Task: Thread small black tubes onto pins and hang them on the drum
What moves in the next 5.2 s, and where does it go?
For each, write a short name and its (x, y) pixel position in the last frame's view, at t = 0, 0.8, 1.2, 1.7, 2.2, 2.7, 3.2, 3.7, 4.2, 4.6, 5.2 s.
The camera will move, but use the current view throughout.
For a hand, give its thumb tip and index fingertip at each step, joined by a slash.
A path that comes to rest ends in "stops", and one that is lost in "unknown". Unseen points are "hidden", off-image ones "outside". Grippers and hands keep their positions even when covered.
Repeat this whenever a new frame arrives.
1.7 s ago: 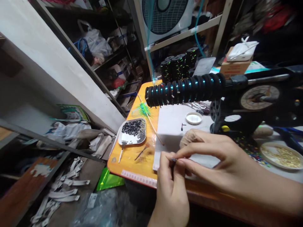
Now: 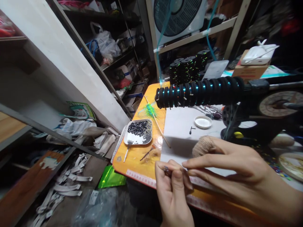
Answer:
bundle of wire pins with orange beads: (150, 152) (159, 158) (166, 162) (182, 173) (165, 173) (170, 184) (171, 187) (167, 182) (157, 164) (151, 154) (151, 154)
small dark metal snips: (168, 172) hidden hidden (171, 179) (162, 182) (161, 192) (162, 193) hidden hidden hidden (183, 175)
left hand: (175, 168)/(178, 177) (153, 150)/(151, 146) (173, 160)/(173, 168) (202, 176)/(198, 185) (172, 170)/(177, 178) (172, 176)/(177, 182) (171, 177)/(176, 181) (175, 175)/(179, 181) (144, 156)/(147, 157) (142, 151)/(144, 152) (192, 169)/(196, 178)
right hand: (194, 166)/(185, 173) (196, 158)/(194, 166) (191, 164)/(187, 170) (189, 167)/(192, 178) (193, 162)/(189, 169) (192, 166)/(189, 171) (191, 169)/(188, 174) (191, 176)/(187, 184) (198, 159)/(199, 164) (193, 163)/(191, 170) (192, 164)/(190, 171)

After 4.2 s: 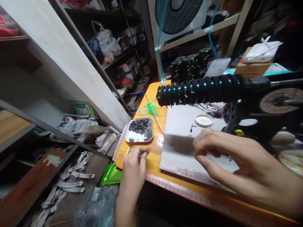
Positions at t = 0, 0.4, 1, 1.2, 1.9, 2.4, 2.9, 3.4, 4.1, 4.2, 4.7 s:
bundle of wire pins with orange beads: (157, 160) (152, 151) stops
small dark metal snips: hidden hidden (183, 171) (179, 173) (165, 181) (170, 181) hidden hidden hidden hidden hidden
left hand: (145, 153)/(148, 155) (144, 148)/(145, 149) (192, 165)/(196, 174) (181, 166)/(187, 172) (167, 172)/(172, 176) (172, 172)/(177, 178) (153, 179)/(158, 182) (141, 216)/(153, 210) (155, 192)/(156, 192) (166, 179)/(169, 183) (186, 170)/(185, 180)
right hand: (198, 156)/(198, 160) (193, 159)/(191, 166) (192, 160)/(190, 167) (195, 159)/(195, 168) (191, 158)/(193, 164) (190, 169)/(184, 173) (196, 173)/(192, 179) (213, 152)/(192, 154) (208, 148)/(197, 154) (202, 153)/(199, 161) (192, 164)/(185, 172)

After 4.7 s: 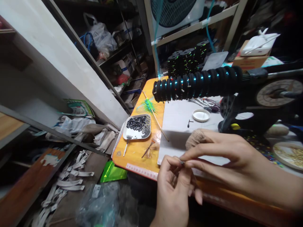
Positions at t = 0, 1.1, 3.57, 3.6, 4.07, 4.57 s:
small black tube: hidden hidden hidden hidden (163, 159) (176, 164)
left hand: (184, 165)/(183, 174) (170, 163)/(170, 171) (132, 124)/(130, 122) (131, 124)/(129, 123) (168, 153)/(167, 153) (175, 162)/(173, 162)
right hand: (189, 158)/(182, 167) (193, 156)/(185, 162) (190, 167)/(186, 166) (191, 164)/(186, 165) (192, 162)/(194, 169) (192, 169)/(193, 174)

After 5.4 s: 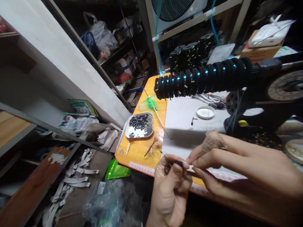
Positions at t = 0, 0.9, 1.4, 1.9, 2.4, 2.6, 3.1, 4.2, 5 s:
small dark metal snips: (168, 168) (168, 170) (169, 172) (171, 174) (161, 181) (158, 165) (177, 174) hidden hidden
small black tube: (179, 164) (186, 167) (191, 170) (198, 140) (205, 114) (207, 104) stops
left hand: (180, 161)/(177, 161) (190, 166)/(180, 167) (179, 170)/(178, 176) (195, 164)/(194, 176) (176, 173)/(169, 171) (169, 156)/(166, 155) (186, 160)/(192, 168) (173, 162)/(175, 172) (151, 165)/(157, 170)
right hand: (195, 169)/(197, 173) (196, 172)/(186, 166) (193, 175)/(186, 172) (214, 116)/(202, 119) (197, 179)/(183, 181) (195, 173)/(189, 171) (191, 154)/(189, 160) (193, 156)/(188, 161) (197, 152)/(193, 157)

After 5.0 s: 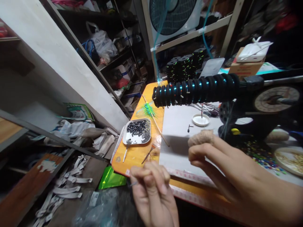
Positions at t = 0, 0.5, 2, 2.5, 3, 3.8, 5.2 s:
bundle of wire pins with orange beads: (149, 154) (149, 154) (149, 154) (149, 154) (149, 154) (153, 164) (177, 207)
small dark metal snips: hidden (174, 171) (164, 190) hidden hidden (140, 171) (161, 216)
small black tube: (202, 113) (202, 113) (194, 118) (197, 114) stops
left hand: (149, 174)/(155, 179) (185, 161)/(180, 151) (168, 164)/(168, 164) (157, 158)/(158, 154) (133, 156)/(137, 153) (156, 165)/(158, 170) (181, 206)/(179, 216)
right hand: (194, 160)/(190, 165) (200, 152)/(198, 162) (207, 112)/(200, 112) (208, 185)/(200, 189) (193, 195)/(191, 206) (194, 198)/(182, 199) (201, 206)/(191, 204)

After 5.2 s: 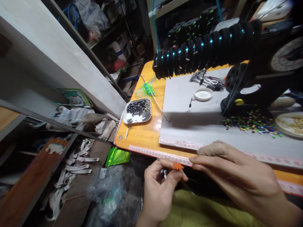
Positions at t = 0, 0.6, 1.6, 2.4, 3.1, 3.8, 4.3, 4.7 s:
bundle of wire pins with orange beads: (178, 166) (175, 165) (177, 162) (155, 137) stops
small dark metal snips: (163, 175) (165, 178) (170, 173) (134, 146) (186, 161) (188, 164) (180, 178) (180, 180)
left hand: (182, 166)/(179, 174) (179, 167)/(180, 175) (183, 163)/(185, 167) (142, 134)/(142, 132) (202, 149)/(213, 152) (195, 156)/(201, 156) (173, 155)/(178, 164) (172, 158)/(178, 167)
right hand: (200, 164)/(191, 164) (199, 169)/(191, 169) (195, 167)/(189, 169) (193, 147)/(194, 153) (194, 144)/(192, 150) (194, 146)/(192, 152) (198, 144)/(194, 148) (197, 146)/(192, 152)

